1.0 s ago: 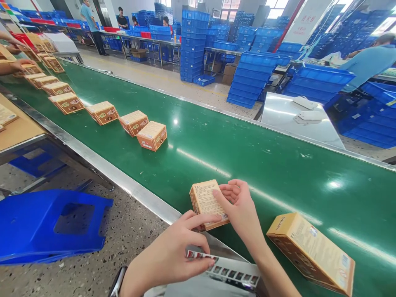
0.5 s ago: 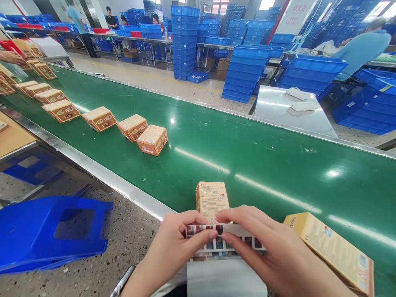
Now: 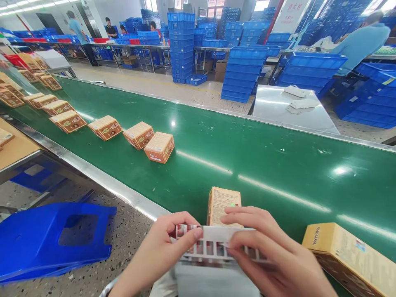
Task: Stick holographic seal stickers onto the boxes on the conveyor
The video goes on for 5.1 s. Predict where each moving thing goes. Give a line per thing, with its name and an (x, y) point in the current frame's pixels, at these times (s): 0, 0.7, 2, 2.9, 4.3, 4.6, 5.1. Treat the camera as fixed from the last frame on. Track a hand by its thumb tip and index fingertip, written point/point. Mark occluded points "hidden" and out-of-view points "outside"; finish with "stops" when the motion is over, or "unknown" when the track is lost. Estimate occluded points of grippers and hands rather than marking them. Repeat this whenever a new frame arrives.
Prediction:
white sheet of holographic stickers: (217, 262) (179, 236) (227, 278) (226, 271) (240, 273) (250, 286) outside
tan and brown printed box: (160, 147) (160, 147) (222, 204) (336, 249) stops
tan and brown printed box: (139, 134) (139, 134) (139, 134) (139, 134) (232, 193) (242, 197) (263, 206)
small holographic seal sticker: hidden (237, 190) hidden (347, 234) stops
small holographic seal sticker: hidden hidden hidden hidden (240, 189) (247, 193) (266, 199)
left hand: (200, 228)/(197, 240) (179, 192)/(175, 201) (224, 268)/(226, 273) (218, 229)/(211, 252) (234, 242)/(228, 262) (243, 252)/(237, 273) (267, 278)/(265, 296)
right hand: (240, 244)/(235, 251) (241, 216)/(239, 196) (232, 192)/(235, 196) (238, 234)/(228, 228) (245, 187)/(240, 193) (252, 191)/(249, 197) (272, 197)/(278, 200)

